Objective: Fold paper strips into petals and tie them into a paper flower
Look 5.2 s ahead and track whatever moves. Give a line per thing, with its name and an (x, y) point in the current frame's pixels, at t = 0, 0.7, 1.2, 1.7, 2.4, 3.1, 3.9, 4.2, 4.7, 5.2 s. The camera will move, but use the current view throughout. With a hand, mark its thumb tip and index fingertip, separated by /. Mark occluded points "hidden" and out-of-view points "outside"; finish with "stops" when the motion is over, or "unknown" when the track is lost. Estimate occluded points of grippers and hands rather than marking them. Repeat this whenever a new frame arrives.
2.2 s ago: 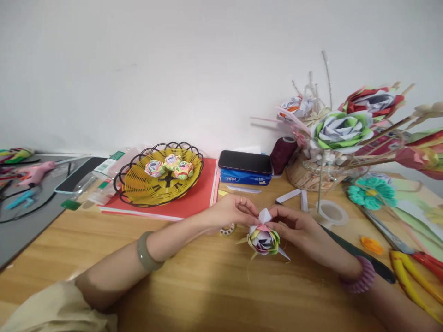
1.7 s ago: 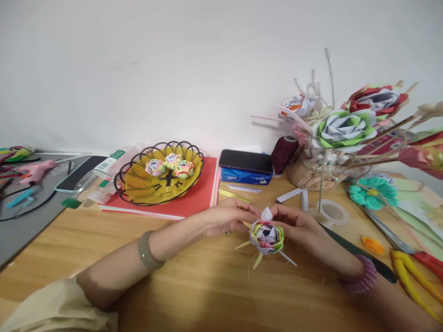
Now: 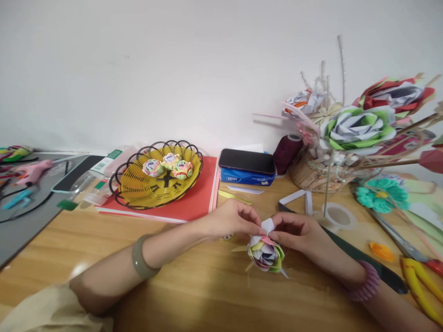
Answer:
multicolored folded paper flower: (267, 250) (260, 241) (261, 241) (261, 240) (270, 231) (260, 212) (264, 210) (264, 212) (268, 212) (269, 210)
left hand: (271, 236)/(261, 229) (262, 228)/(255, 223) (261, 227)/(255, 225) (256, 226)/(255, 226) (279, 251)/(283, 214) (267, 230)/(281, 200) (265, 208)/(254, 205) (262, 206)/(251, 202) (260, 199)/(260, 199) (261, 207)/(269, 199)
right hand: (266, 234)/(266, 235) (259, 228)/(259, 232) (260, 225)/(265, 233) (265, 225)/(265, 231) (290, 226)/(277, 222) (269, 214)/(272, 222) (275, 212)/(278, 222) (272, 213)/(277, 223) (281, 208)/(284, 217) (280, 207)/(282, 214)

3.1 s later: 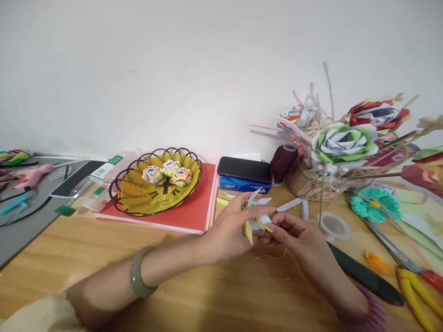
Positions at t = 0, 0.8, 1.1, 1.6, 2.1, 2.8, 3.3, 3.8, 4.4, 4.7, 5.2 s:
multicolored folded paper flower: (257, 221) (260, 220) (261, 222) (265, 222) (265, 220) (260, 223) (263, 218) (261, 223) (260, 237) (257, 230) (258, 238)
left hand: (264, 240)/(276, 210) (261, 218)/(251, 215) (259, 216)/(248, 212) (256, 209)/(257, 209) (257, 217)/(265, 209) (260, 218)/(255, 215) (251, 220)/(252, 208) (263, 230)/(262, 221) (261, 222)/(262, 214) (255, 212)/(253, 215) (261, 216)/(244, 219)
right hand: (265, 224)/(268, 232) (271, 222)/(274, 232) (268, 223)/(273, 233) (276, 218)/(280, 227) (276, 217)/(278, 224) (270, 222)/(274, 234) (277, 214)/(278, 221) (271, 219)/(269, 227) (291, 218)/(278, 211) (302, 214)/(276, 210) (265, 224)/(258, 226)

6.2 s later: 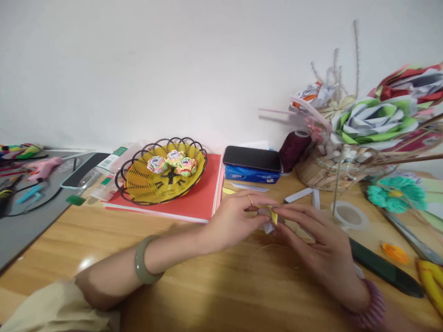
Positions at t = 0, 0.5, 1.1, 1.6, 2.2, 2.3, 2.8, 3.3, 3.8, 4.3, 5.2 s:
multicolored folded paper flower: (271, 221) (272, 220) (276, 243) (276, 241) (275, 242) (275, 242) (270, 241) (267, 240) (271, 238) (281, 237) (267, 212)
left hand: (270, 216)/(280, 205) (271, 218)/(279, 209) (275, 228)/(270, 224) (274, 223)/(270, 219) (273, 224)/(268, 220) (272, 224)/(268, 220) (269, 225)/(265, 221) (263, 226)/(259, 222) (262, 220)/(262, 221) (283, 253)/(291, 219) (267, 220)/(278, 198)
right hand: (279, 222)/(271, 214) (282, 221)/(274, 212) (278, 228)/(278, 233) (275, 223)/(278, 226) (271, 227)/(277, 229) (271, 226)/(278, 229) (268, 230)/(271, 224) (263, 228)/(271, 228) (275, 222)/(275, 226) (293, 223)/(287, 229) (276, 214)/(284, 226)

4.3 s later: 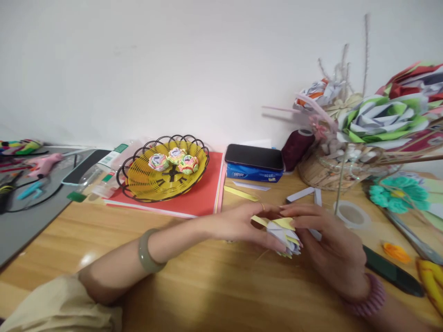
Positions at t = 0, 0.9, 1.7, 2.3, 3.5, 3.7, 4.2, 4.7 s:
multicolored folded paper flower: (283, 236) (269, 211) (269, 211) (266, 232) (271, 240) (272, 240) (276, 243) (277, 248)
left hand: (286, 252)/(294, 218) (269, 219)/(280, 197) (280, 231)/(274, 192) (280, 224)/(274, 219) (274, 225)/(270, 217) (273, 225)/(272, 218) (276, 228)/(273, 212) (277, 233)/(272, 223)
right hand: (295, 222)/(290, 228) (279, 213)/(287, 225) (291, 214)/(289, 205) (275, 217)/(274, 219) (271, 222)/(276, 222) (271, 224)/(278, 225) (276, 227)/(277, 233) (273, 234)/(277, 238)

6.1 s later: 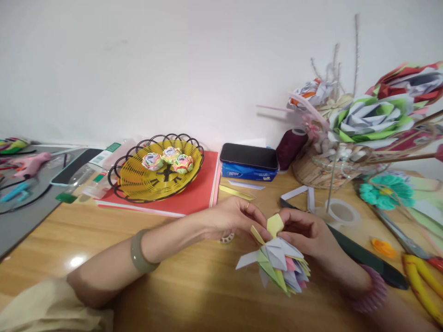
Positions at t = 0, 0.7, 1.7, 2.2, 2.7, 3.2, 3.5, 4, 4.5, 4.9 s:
multicolored folded paper flower: (282, 260) (274, 258) (265, 251) (259, 248) (258, 246) (265, 238) (269, 233) (263, 209) (261, 211) (262, 213)
left hand: (270, 237)/(266, 230) (270, 236)/(264, 226) (264, 234)/(261, 228) (260, 231)/(258, 229) (256, 223)/(255, 226) (264, 211)/(267, 204) (275, 239)/(282, 235) (258, 209)/(266, 191) (262, 219)/(271, 200) (273, 228)/(271, 202)
right hand: (273, 234)/(275, 234) (266, 236)/(273, 238) (262, 235)/(267, 237) (259, 235)/(262, 232) (260, 229)/(262, 231) (267, 221)/(270, 221) (280, 221)/(283, 225) (281, 206)/(277, 219) (271, 216)/(278, 230) (272, 218)/(282, 233)

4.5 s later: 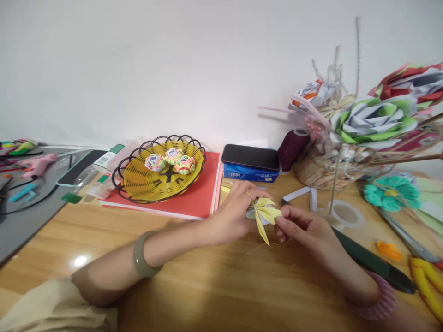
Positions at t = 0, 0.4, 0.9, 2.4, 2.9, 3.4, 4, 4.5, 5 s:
multicolored folded paper flower: (263, 212) (264, 214) (264, 215) (254, 248) (253, 252) (254, 242) (266, 222) (263, 225) (261, 225)
left hand: (264, 220)/(273, 201) (274, 229)/(273, 203) (276, 232)/(270, 199) (258, 211)/(261, 212) (260, 229)/(254, 229) (271, 222)/(266, 218) (275, 227)/(276, 213) (272, 224)/(274, 210) (269, 222)/(267, 212)
right hand: (272, 218)/(280, 231) (274, 219)/(284, 234) (273, 217)/(283, 233) (270, 214)/(265, 213) (261, 223)/(251, 224) (259, 226)/(254, 226) (278, 224)/(271, 216) (273, 217)/(270, 214) (274, 219)/(270, 211)

